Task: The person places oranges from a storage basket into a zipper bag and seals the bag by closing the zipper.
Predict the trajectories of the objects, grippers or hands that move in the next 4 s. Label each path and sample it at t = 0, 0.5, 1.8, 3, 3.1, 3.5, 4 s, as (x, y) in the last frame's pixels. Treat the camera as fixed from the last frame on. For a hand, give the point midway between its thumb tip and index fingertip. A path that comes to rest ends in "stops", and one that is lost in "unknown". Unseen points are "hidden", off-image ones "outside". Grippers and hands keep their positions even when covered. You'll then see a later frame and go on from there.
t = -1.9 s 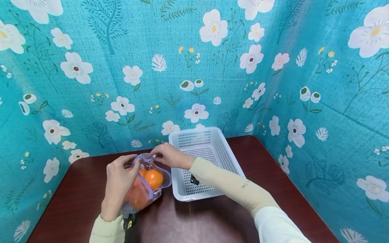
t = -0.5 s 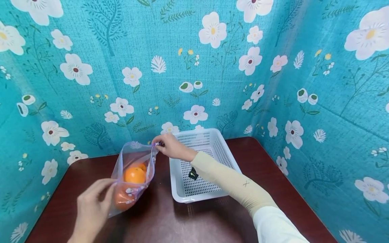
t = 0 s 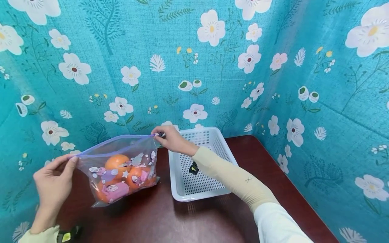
clear printed zipper bag of oranges: (120, 170) (123, 167) (127, 168) (135, 168) (135, 169) (136, 169) (136, 172)
left hand: (77, 156) (73, 154) (82, 154) (156, 139) (157, 139) (157, 140) (153, 141)

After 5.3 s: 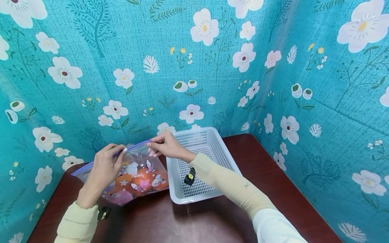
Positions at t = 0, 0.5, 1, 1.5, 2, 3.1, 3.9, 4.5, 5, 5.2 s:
clear printed zipper bag of oranges: (129, 174) (129, 175) (128, 174) (127, 174) (128, 174) (128, 173) (128, 173) (120, 195) (121, 193) (123, 191)
left hand: (128, 150) (124, 153) (117, 157) (107, 161) (100, 164) (83, 165) (80, 167) (64, 176) (75, 171) (80, 170)
right hand: (150, 146) (152, 145) (152, 145) (154, 145) (155, 146) (160, 146) (160, 148) (160, 162) (158, 157) (158, 154)

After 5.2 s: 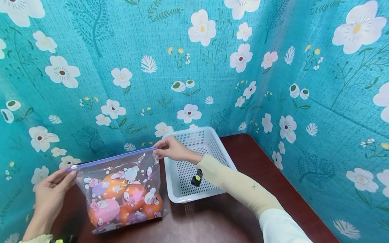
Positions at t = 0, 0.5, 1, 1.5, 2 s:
clear printed zipper bag of oranges: (120, 190) (123, 187) (124, 186) (128, 185) (131, 187)
left hand: (77, 169) (82, 164) (87, 164) (93, 163) (100, 166)
right hand: (156, 153) (155, 149) (157, 145) stops

